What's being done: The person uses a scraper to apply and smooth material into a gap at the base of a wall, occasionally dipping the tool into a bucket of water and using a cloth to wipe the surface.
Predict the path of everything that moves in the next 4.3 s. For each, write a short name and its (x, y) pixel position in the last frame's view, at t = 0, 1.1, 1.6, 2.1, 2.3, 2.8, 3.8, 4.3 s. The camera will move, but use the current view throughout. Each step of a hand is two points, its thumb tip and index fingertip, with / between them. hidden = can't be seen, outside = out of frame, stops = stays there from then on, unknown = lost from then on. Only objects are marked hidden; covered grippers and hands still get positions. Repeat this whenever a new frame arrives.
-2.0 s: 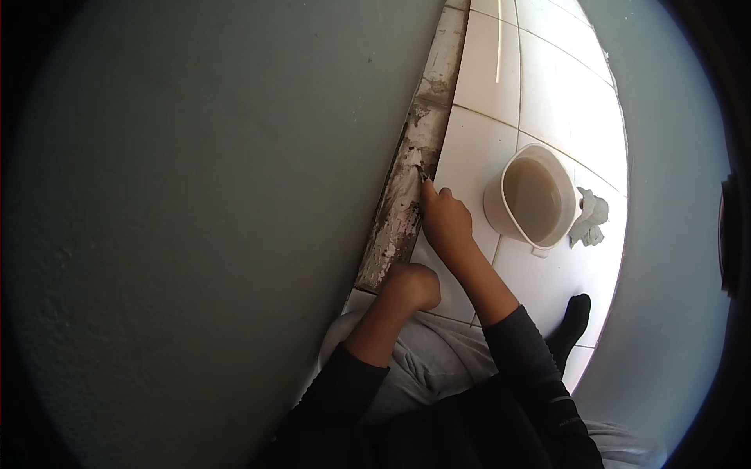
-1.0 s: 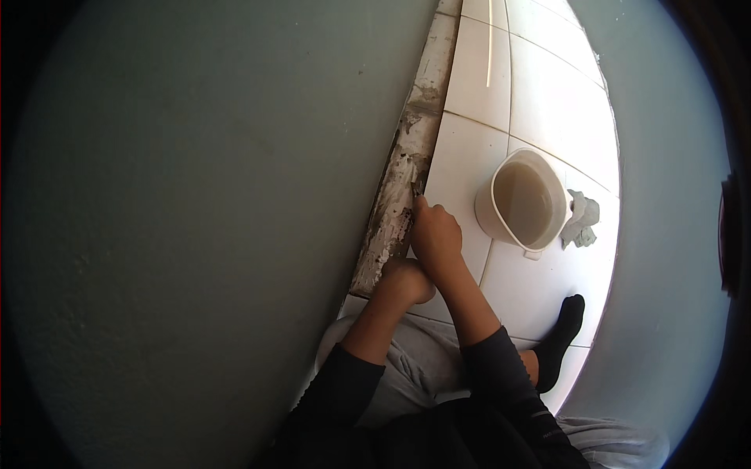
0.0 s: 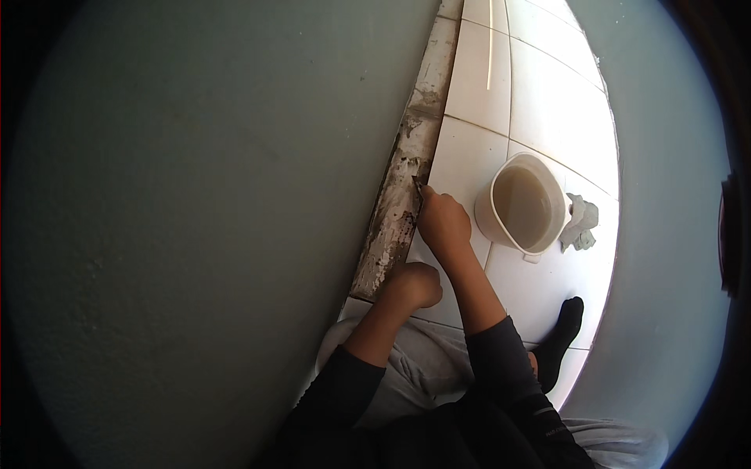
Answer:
yellow utility knife: (422, 191) (423, 181) (445, 204) (477, 222) (476, 223) (529, 222) (424, 163) (424, 169)
right hand: (433, 204)/(428, 191) (432, 194)/(428, 185) (460, 208)/(447, 196) (483, 245)/(485, 227) (483, 252)/(486, 233) (531, 236)/(535, 222) (431, 180)/(427, 174) (433, 181)/(428, 177)

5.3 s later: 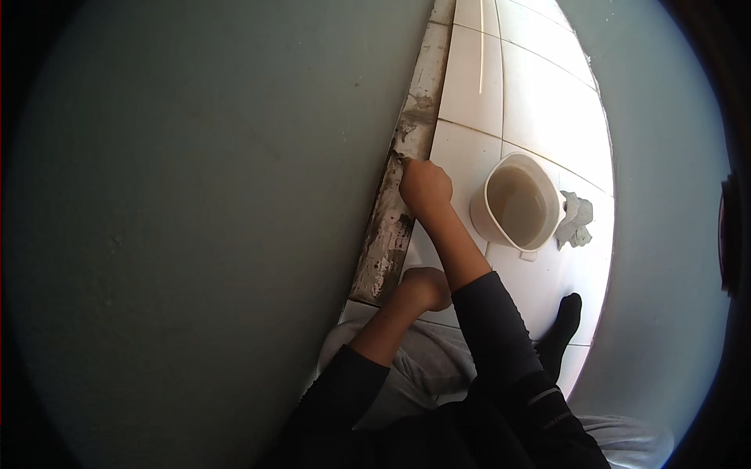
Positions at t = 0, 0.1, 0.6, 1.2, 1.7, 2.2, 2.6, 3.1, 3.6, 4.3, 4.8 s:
yellow utility knife: (404, 162) (394, 181) (402, 165) (398, 170) (394, 179) (400, 169) (402, 158) (393, 175) (392, 168) (392, 175) (399, 160)
left hand: (452, 298)/(438, 290) (450, 296)/(436, 287) (440, 296)/(431, 294) (434, 287)/(426, 287) (438, 285)/(434, 280) (435, 285)/(429, 285) (441, 288)/(433, 286) (438, 287)/(434, 284) (442, 291)/(433, 281) stops
right hand: (412, 179)/(404, 172) (408, 190)/(401, 183) (411, 182)/(405, 177) (409, 188)/(400, 178) (407, 194)/(399, 183) (410, 189)/(406, 184) (411, 179)/(404, 169) (406, 190)/(399, 179) (405, 187)/(399, 178) (405, 190)/(399, 180) (408, 180)/(403, 171)

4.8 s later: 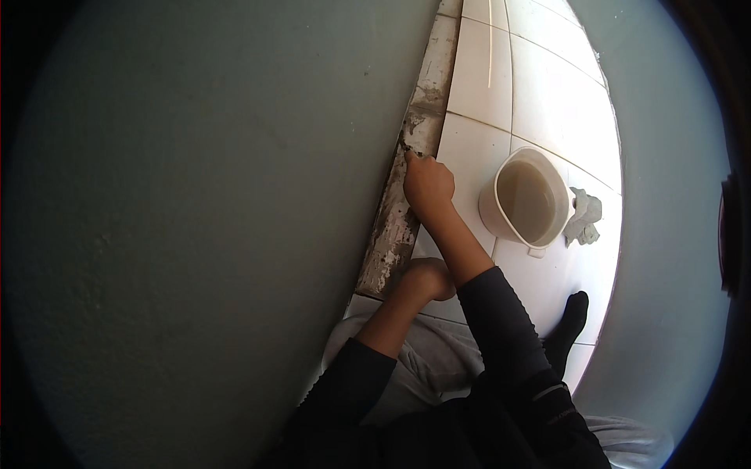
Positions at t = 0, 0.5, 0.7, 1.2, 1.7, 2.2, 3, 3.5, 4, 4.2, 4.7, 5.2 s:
yellow utility knife: (408, 152) (400, 171) (413, 149) (399, 173) (408, 157) (398, 180) (416, 181) (428, 163) (420, 185) (428, 158) (417, 171) (430, 151)
right hand: (417, 173)/(411, 163) (414, 187)/(407, 175) (421, 172)/(414, 160) (414, 188)/(408, 177) (417, 183)/(410, 170) (415, 197)/(407, 180) (425, 200)/(418, 191) (434, 183)/(433, 179) (432, 190)/(429, 189) (437, 171)/(432, 167) (431, 181)/(426, 176) (436, 167)/(428, 161)

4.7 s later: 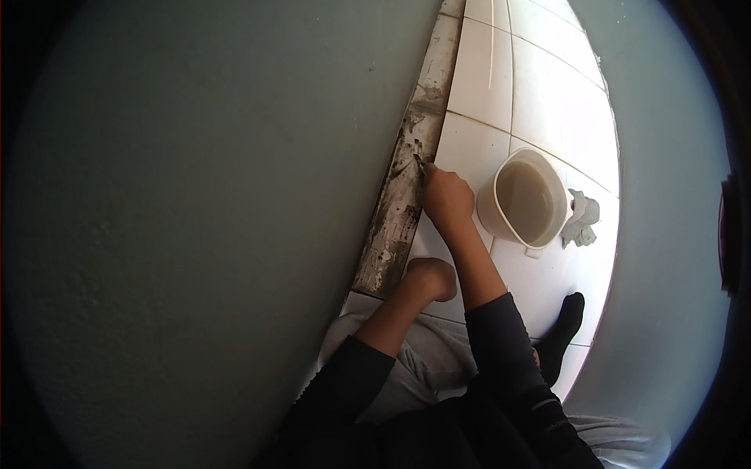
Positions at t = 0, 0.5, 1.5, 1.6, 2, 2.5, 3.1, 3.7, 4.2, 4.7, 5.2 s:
yellow utility knife: (425, 169) (439, 149) (428, 145) (427, 148) (427, 158) (421, 181) (415, 180) (418, 176) (421, 177) (434, 166) (427, 189)
right hand: (438, 179)/(433, 174) (443, 165)/(436, 159) (438, 167)/(430, 155) (436, 171)/(428, 160) (434, 179)/(425, 167) (429, 190)/(423, 183) (427, 191)/(423, 187) (429, 187)/(424, 184) (435, 196)/(428, 189) (441, 180)/(442, 183) (437, 195)/(435, 195)

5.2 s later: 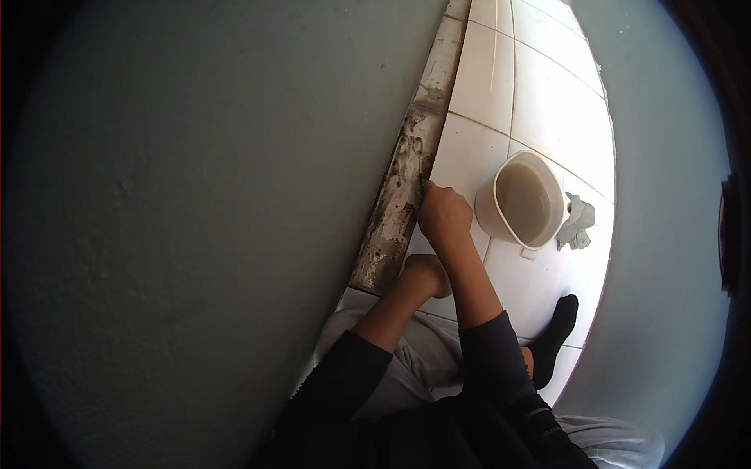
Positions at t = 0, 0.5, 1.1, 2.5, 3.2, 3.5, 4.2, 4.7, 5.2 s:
yellow utility knife: (425, 186) (436, 196) (541, 217) (406, 211) (410, 208) (412, 203) (416, 210) (419, 188) (425, 185)
left hand: (439, 282)/(436, 280) (439, 279)/(436, 278) (443, 270)/(435, 267) (401, 225)/(402, 204) (409, 219)/(411, 205) (415, 210)/(413, 199) (417, 216)/(417, 201) (417, 205)/(415, 198) (425, 194)/(420, 199)
right hand: (434, 193)/(432, 192) (442, 204)/(440, 194) (539, 225)/(538, 216) (425, 237)/(421, 220) (423, 238)/(423, 220) (422, 238)/(421, 221) (426, 232)/(430, 221) (422, 234)/(426, 227) (423, 235)/(427, 228)

